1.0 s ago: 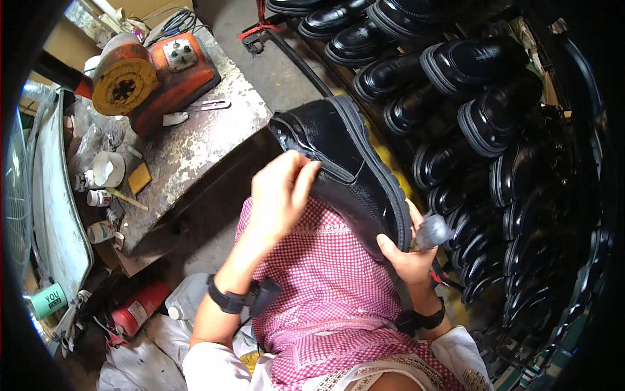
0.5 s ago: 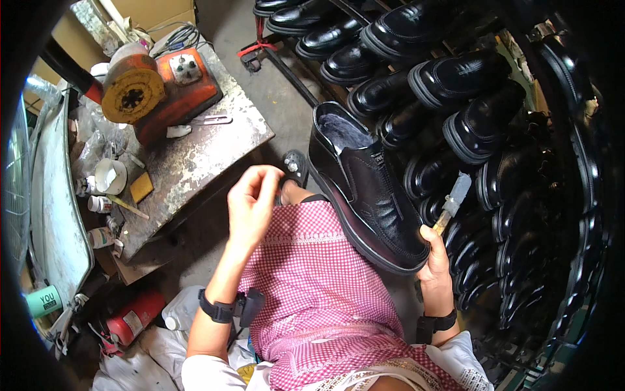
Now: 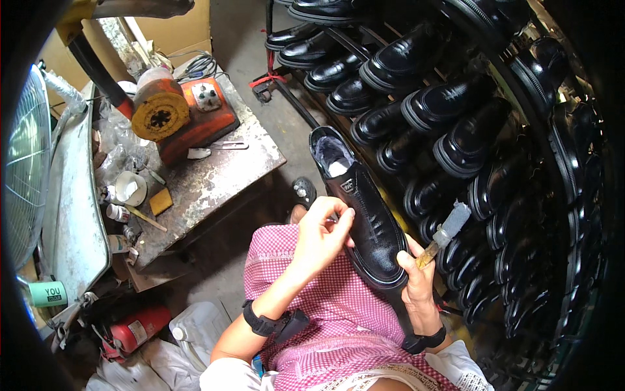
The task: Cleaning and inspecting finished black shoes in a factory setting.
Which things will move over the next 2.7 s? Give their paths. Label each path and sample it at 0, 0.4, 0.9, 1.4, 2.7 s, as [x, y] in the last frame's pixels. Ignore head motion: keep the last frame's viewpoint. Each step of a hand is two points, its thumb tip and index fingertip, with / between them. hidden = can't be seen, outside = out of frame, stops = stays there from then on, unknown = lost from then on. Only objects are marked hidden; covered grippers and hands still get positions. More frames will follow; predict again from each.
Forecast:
black leather shoe: [361, 207] [348, 218] [340, 218] [300, 233] [231, 289]
wooden-handled brush: [441, 238] [426, 230] [422, 241] [390, 225] [192, 183]
left hand: [352, 211]/[346, 207] [326, 199]/[323, 220] [114, 203]/[127, 229] [254, 245]/[265, 238] [230, 310]/[226, 292]
right hand: [400, 254]/[396, 232] [396, 253]/[382, 243] [398, 257]/[377, 249] [354, 264]/[351, 241] [212, 189]/[201, 174]

